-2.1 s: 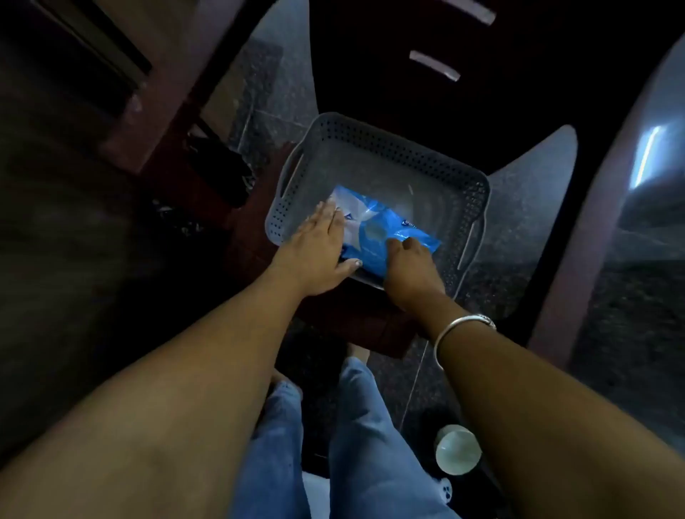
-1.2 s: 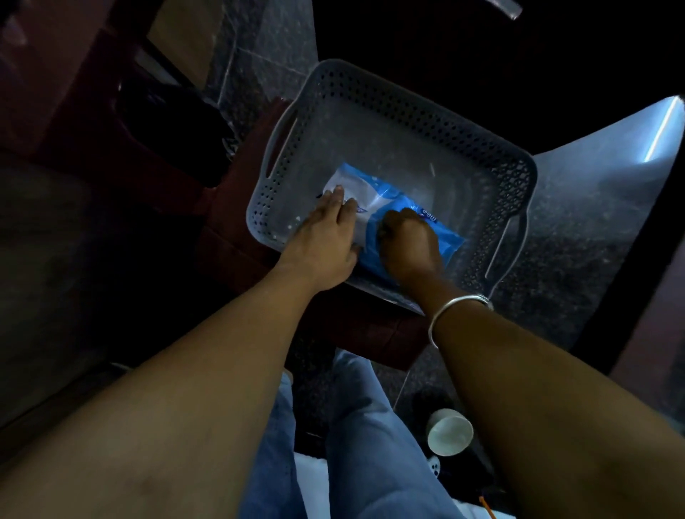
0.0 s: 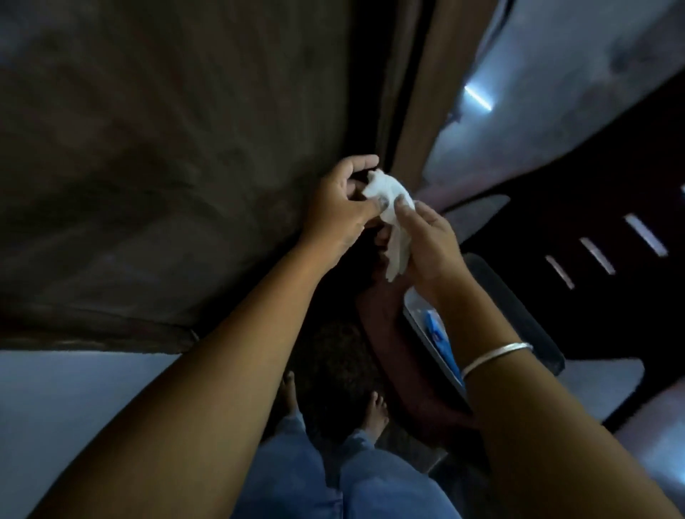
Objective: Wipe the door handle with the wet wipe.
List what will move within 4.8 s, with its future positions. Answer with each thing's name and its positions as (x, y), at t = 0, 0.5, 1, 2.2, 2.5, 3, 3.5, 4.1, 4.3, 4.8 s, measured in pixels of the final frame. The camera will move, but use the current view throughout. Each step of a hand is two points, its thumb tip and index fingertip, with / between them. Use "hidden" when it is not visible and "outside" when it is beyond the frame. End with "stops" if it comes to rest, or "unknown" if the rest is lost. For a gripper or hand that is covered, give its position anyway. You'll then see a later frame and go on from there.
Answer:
white wet wipe: (394, 214) outside outside outside outside outside outside outside outside outside
left hand: (383, 206)/(382, 164) outside outside outside outside outside outside outside outside outside
right hand: (399, 203)/(380, 211) outside outside outside outside outside outside outside outside outside

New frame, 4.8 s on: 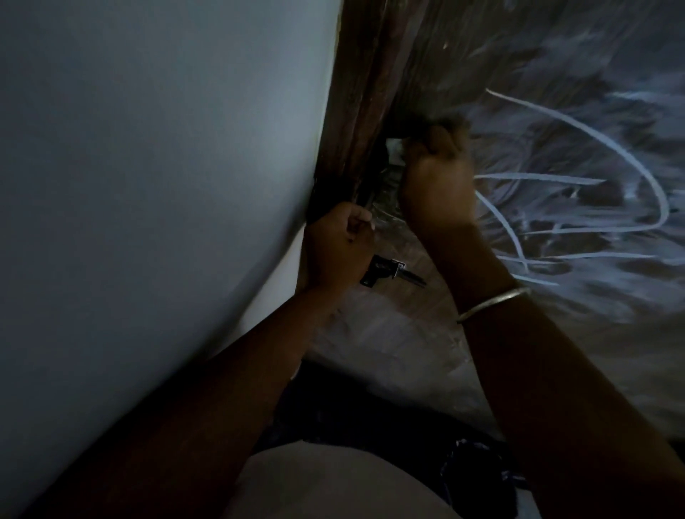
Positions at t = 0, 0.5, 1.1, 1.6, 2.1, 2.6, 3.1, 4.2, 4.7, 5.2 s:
white wet wipe: (396, 151) (411, 171) (400, 174) (389, 163) (392, 177) (401, 189) (406, 189) (393, 204) (399, 202) hidden
left hand: (366, 224)/(371, 221) (368, 229)/(373, 221) (359, 225)/(362, 218) (360, 225)/(362, 219) (362, 219)/(360, 206) (357, 225)/(359, 211) (362, 224)/(359, 210) (349, 225)/(348, 208) stops
right hand: (417, 149)/(412, 143) (425, 171)/(421, 165) (411, 177)/(411, 174) (398, 166)/(397, 159) (405, 173)/(404, 165) (411, 186)/(417, 177) (422, 190)/(413, 176) (406, 200)/(391, 188) (416, 198)/(393, 185) (382, 206)/(368, 188)

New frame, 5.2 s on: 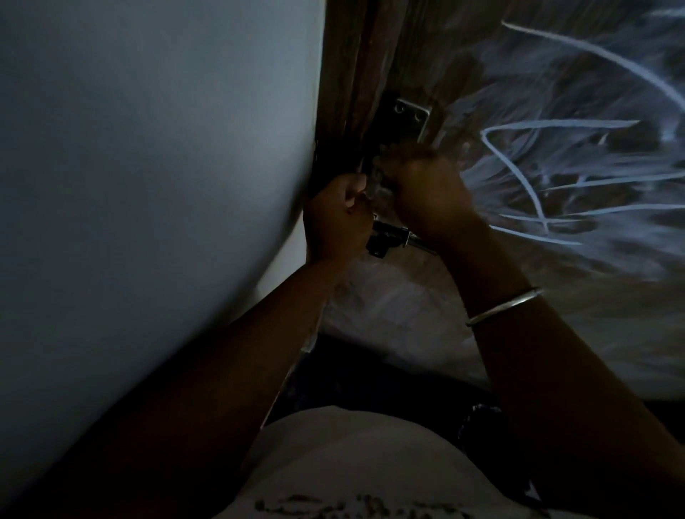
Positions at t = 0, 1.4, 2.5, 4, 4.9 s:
white wet wipe: hidden (410, 190) (466, 216) (427, 189) (386, 188)
left hand: (360, 195)/(358, 178) (403, 208)/(393, 157) (387, 204)/(397, 161) (361, 184)/(357, 165) (360, 181)/(357, 169)
right hand: (389, 169)/(374, 150) (412, 179)/(429, 157) (462, 206)/(490, 202) (428, 187)/(429, 190) (396, 194)/(398, 197)

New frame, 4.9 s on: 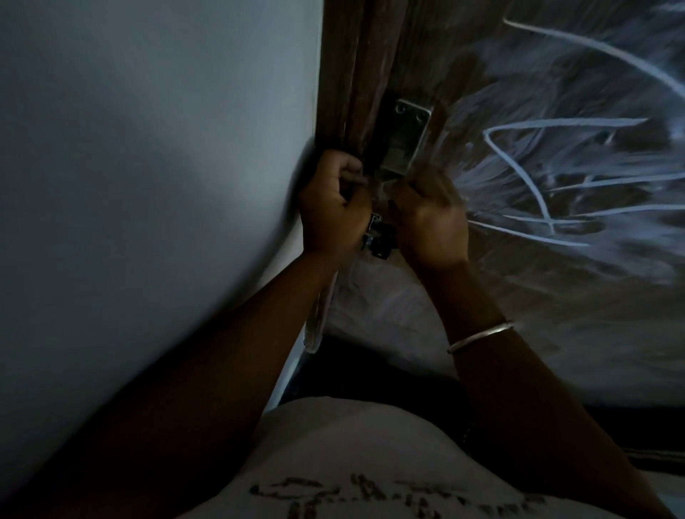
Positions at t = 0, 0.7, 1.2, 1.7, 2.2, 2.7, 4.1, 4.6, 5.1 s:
white wet wipe: (387, 188) (397, 223) (386, 189) (385, 189) (387, 189) (401, 196) (483, 189) (404, 215) (378, 172)
left hand: (361, 181)/(357, 169) (368, 175)/(367, 155) (373, 186)/(378, 153) (369, 187)/(376, 157) (368, 189)/(376, 160) (374, 199)/(380, 155) (373, 215)/(367, 172) (361, 223)/(359, 200) (366, 215)/(369, 200)
right hand: (397, 194)/(400, 198) (408, 213)/(406, 212) (394, 191)/(378, 179) (392, 192)/(375, 180) (389, 192)/(372, 181) (408, 203)/(398, 190) (476, 189)/(477, 179) (403, 235)/(405, 214) (382, 202)/(394, 174)

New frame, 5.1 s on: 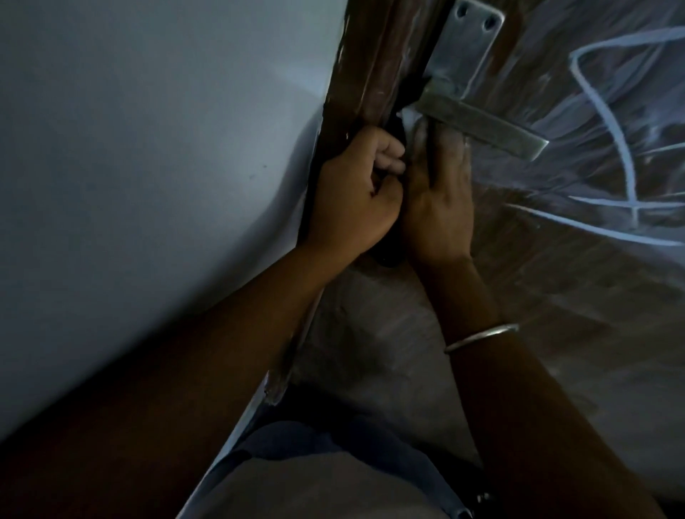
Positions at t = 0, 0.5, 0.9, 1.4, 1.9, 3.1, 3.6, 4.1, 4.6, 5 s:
white wet wipe: (411, 121) (409, 119) (410, 121) (422, 149) (468, 18) (466, 18) hidden hidden hidden (451, 173)
left hand: (390, 174)/(398, 153) (370, 181)/(377, 166) (369, 181)/(372, 169) (381, 158)/(382, 141) (423, 108)/(413, 92) (371, 135)/(369, 115) (396, 119)/(387, 82) (331, 104)/(388, 100) (336, 87)/(386, 79) (366, 101)/(385, 77)
right hand: (413, 161)/(430, 130) (397, 171)/(405, 146) (409, 164)/(421, 131) (422, 170)/(423, 155) (455, 59)/(470, 34) (401, 95)/(405, 24) unknown

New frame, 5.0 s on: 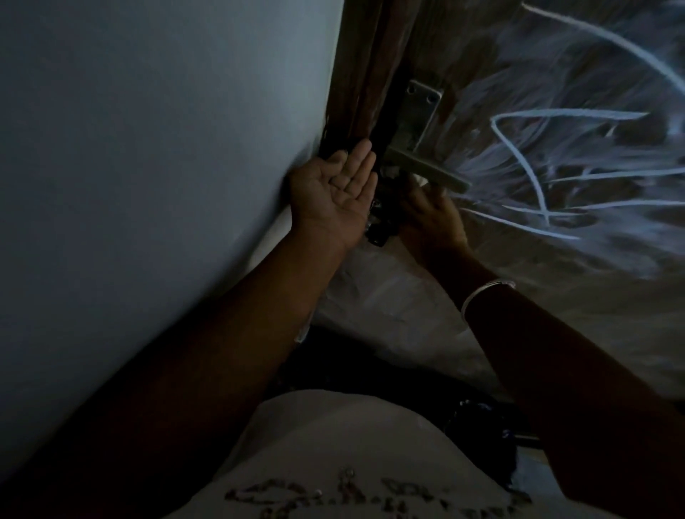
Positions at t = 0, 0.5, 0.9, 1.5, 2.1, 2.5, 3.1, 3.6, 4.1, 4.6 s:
white wet wipe: (418, 180) (425, 155) (432, 127) (452, 106) (403, 138) (407, 140) (418, 143) (406, 140) (403, 143) (408, 141)
left hand: (344, 163)/(355, 148) (363, 167)/(373, 154) (360, 166)/(372, 151) (361, 171)/(376, 154) (368, 169)/(381, 153) (364, 168)/(380, 151) (378, 169)/(383, 145) (403, 191)/(387, 127) (387, 194)/(390, 128) (390, 195)/(393, 126)
right hand: (397, 220)/(388, 196) (416, 216)/(408, 182) (429, 176)/(422, 134) (468, 109)/(468, 95) (416, 124)/(413, 119) (419, 123)/(418, 113) (411, 136)/(423, 119) (403, 133)/(414, 110) (396, 134)/(410, 110) (416, 133)/(419, 123)

